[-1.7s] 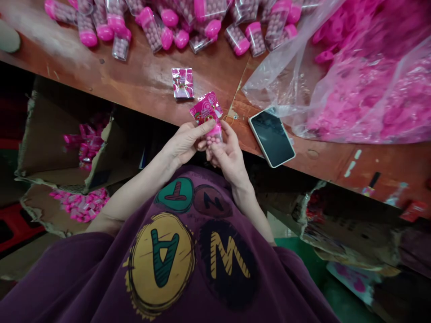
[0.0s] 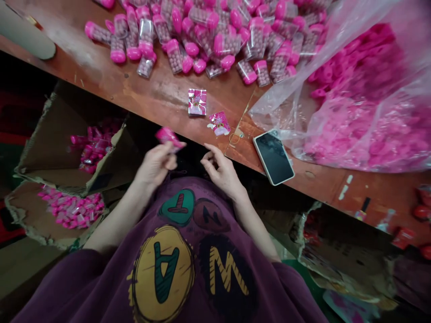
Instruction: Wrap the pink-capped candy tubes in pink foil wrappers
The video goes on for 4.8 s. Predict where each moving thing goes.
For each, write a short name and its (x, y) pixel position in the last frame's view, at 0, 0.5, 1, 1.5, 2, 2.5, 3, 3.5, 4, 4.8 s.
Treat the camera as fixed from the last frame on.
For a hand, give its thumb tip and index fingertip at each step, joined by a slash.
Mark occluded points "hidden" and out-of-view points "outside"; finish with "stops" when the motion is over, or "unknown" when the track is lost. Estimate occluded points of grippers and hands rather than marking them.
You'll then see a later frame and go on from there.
pink foil wrapper: (219, 123) (199, 133) (206, 139) (206, 130) (199, 129) (200, 126) (210, 135) (205, 137) (212, 141) (211, 142)
pink-capped candy tube: (246, 71) (246, 71) (246, 71) (246, 71) (240, 87) (238, 97) (232, 131) (222, 152) (223, 155) (221, 157)
left hand: (172, 141)/(171, 150) (199, 137)/(199, 150) (212, 149)/(208, 156) (214, 132)/(206, 141) (205, 128)/(197, 138) (200, 118)/(195, 130) (213, 129)/(206, 142) (207, 126)/(201, 140) (213, 129)/(207, 145) (211, 129)/(207, 142)
right hand: (203, 160)/(203, 144) (197, 157)/(200, 141) (210, 136)/(215, 126) (214, 125)/(208, 126) (244, 85)/(238, 77) (228, 104)/(230, 97) (214, 130)/(222, 130) (222, 152)/(218, 158) (221, 156)/(219, 156) (228, 162)/(221, 154)

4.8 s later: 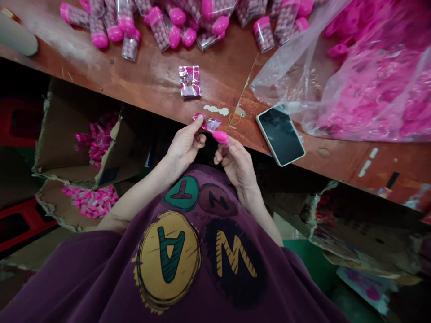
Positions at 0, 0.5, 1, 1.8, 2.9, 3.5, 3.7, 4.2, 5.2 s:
pink foil wrapper: (207, 123) (207, 121) (208, 122) (208, 118) (199, 118) (207, 130) (185, 125) hidden hidden
pink-capped candy tube: (221, 139) (226, 135) (227, 136) (220, 141) (213, 136) (211, 136) (189, 129) hidden hidden
pink foil wrapper: hidden hidden hidden hidden hidden hidden hidden (191, 77) (211, 104)
left hand: (207, 109)/(204, 125) (207, 109)/(207, 123) (207, 110)/(208, 124) (224, 123)/(218, 135) (214, 121)/(210, 138) (216, 130)/(209, 145) (192, 124)/(193, 137) (133, 132)/(139, 132) (218, 107)/(211, 118)
right hand: (227, 144)/(220, 136) (221, 144)/(230, 124) (221, 144)/(230, 125) (213, 150)/(225, 132) (215, 143)/(219, 134) (211, 141)/(215, 131) (192, 134)/(196, 122) (193, 96)/(186, 86) (218, 107)/(219, 100)

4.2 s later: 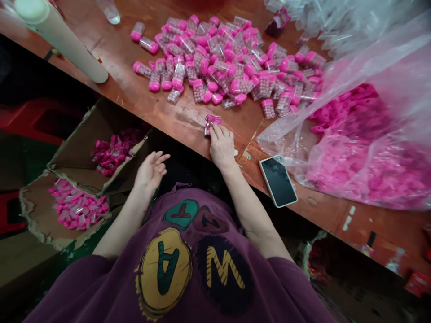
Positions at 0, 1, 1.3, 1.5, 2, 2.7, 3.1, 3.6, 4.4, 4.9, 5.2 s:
pink-capped candy tube: (268, 108) (268, 108) (268, 108) (268, 104) (247, 126) (226, 164) (225, 165) (225, 169) (224, 169) (136, 149) hidden
pink foil wrapper: (213, 122) (227, 146) (226, 149) (225, 147) (215, 148) (218, 151) (218, 153) (223, 157) (222, 162) (133, 148) hidden
left hand: (156, 152)/(161, 154) (232, 150)/(224, 156) (232, 146)/(225, 153) (227, 146)/(219, 152) (211, 140)/(209, 147) (220, 145)/(214, 158) (224, 149)/(217, 161) (233, 162)/(226, 171) (229, 166)/(222, 176) (131, 146)/(141, 152) (157, 145)/(166, 149)
right hand: (212, 135)/(207, 127) (231, 150)/(232, 144) (235, 140)/(232, 140) (273, 108)/(266, 106) (239, 127)/(247, 119) (226, 165)/(235, 159) (223, 168)/(233, 162) (222, 174)/(231, 162) (228, 174)/(230, 164) (206, 145)/(206, 136) (212, 134)/(207, 127)

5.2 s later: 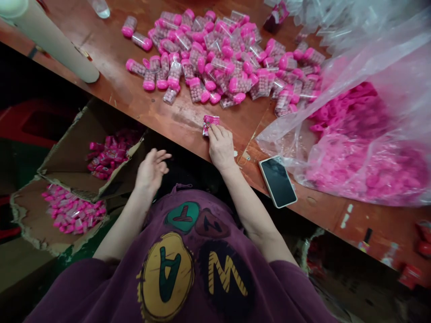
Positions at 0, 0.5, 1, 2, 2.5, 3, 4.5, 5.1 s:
pink foil wrapper: (211, 122) (213, 147) (218, 149) (206, 146) (208, 145) (216, 152) (220, 160) (219, 159)
pink-capped candy tube: hidden hidden hidden (243, 134) (235, 132) (230, 162) (227, 172) (226, 175)
left hand: (154, 148)/(163, 152) (214, 148)/(209, 155) (224, 145)/(215, 156) (208, 143)/(200, 150) (208, 140)/(203, 148) (217, 146)/(213, 154) (235, 166)/(225, 174) (224, 155)/(221, 166)
right hand: (210, 135)/(205, 128) (223, 153)/(223, 142) (223, 148)/(224, 143) (252, 127)/(248, 118) (230, 133)/(235, 122) (229, 165)/(235, 150) (221, 177)/(228, 160) (224, 174)/(224, 163)

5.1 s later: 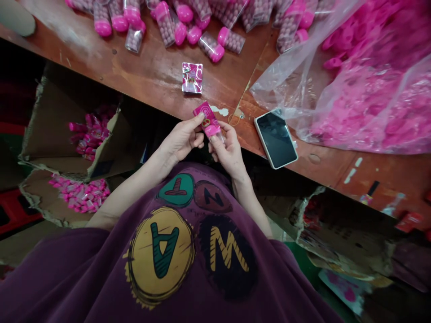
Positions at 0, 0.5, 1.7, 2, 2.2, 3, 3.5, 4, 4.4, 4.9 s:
pink foil wrapper: (205, 116) (195, 114) (210, 121) (208, 120) (209, 120) (113, 119) hidden hidden hidden hidden
pink-capped candy tube: (215, 135) (222, 143) (217, 142) (216, 139) (216, 136) (118, 120) hidden hidden hidden hidden
pink foil wrapper: hidden hidden hidden hidden hidden hidden (195, 79) (206, 107) (197, 104) (193, 98)
left hand: (211, 109)/(208, 125) (198, 103)/(194, 123) (222, 126)/(213, 138) (222, 127)/(214, 138) (224, 125)/(214, 141) (116, 120)/(124, 125) (171, 93)/(178, 108) (210, 102)/(196, 114) (201, 102)/(193, 113) (195, 97)/(190, 105)
right hand: (211, 133)/(213, 123) (229, 138)/(218, 128) (209, 148)/(224, 129) (211, 149)/(225, 127) (216, 142)/(220, 129) (188, 113)/(186, 98) (198, 96)/(193, 90) (214, 102)/(219, 93) (209, 105)/(212, 95) (203, 90)/(198, 88)

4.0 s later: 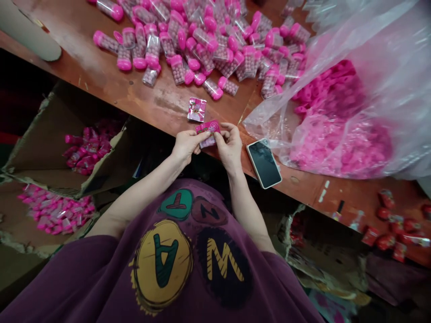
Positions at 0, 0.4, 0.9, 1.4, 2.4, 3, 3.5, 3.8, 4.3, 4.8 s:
pink-capped candy tube: (228, 86) (228, 86) (228, 86) (234, 90) (215, 156) (214, 156) (213, 155) (213, 156) (203, 152) (171, 141)
pink foil wrapper: (207, 134) (200, 132) (198, 127) (185, 125) (206, 138) (209, 139) (209, 143) (210, 148) (202, 146) (167, 138)
left hand: (211, 131)/(199, 140) (204, 131)/(198, 139) (200, 127)/(196, 133) (183, 121)/(181, 129) (214, 138)/(209, 152) (217, 144)/(213, 157) (218, 151)/(213, 159) (217, 154)/(214, 165) (209, 154)/(208, 165) (179, 141)/(179, 149)
right hand: (215, 131)/(218, 123) (211, 133)/(212, 125) (207, 122)/(202, 119) (232, 91)/(232, 89) (217, 158)/(222, 149) (216, 158)/(223, 147) (216, 158)/(220, 148) (218, 158)/(220, 150) (204, 161)/(209, 151) (171, 146)/(175, 139)

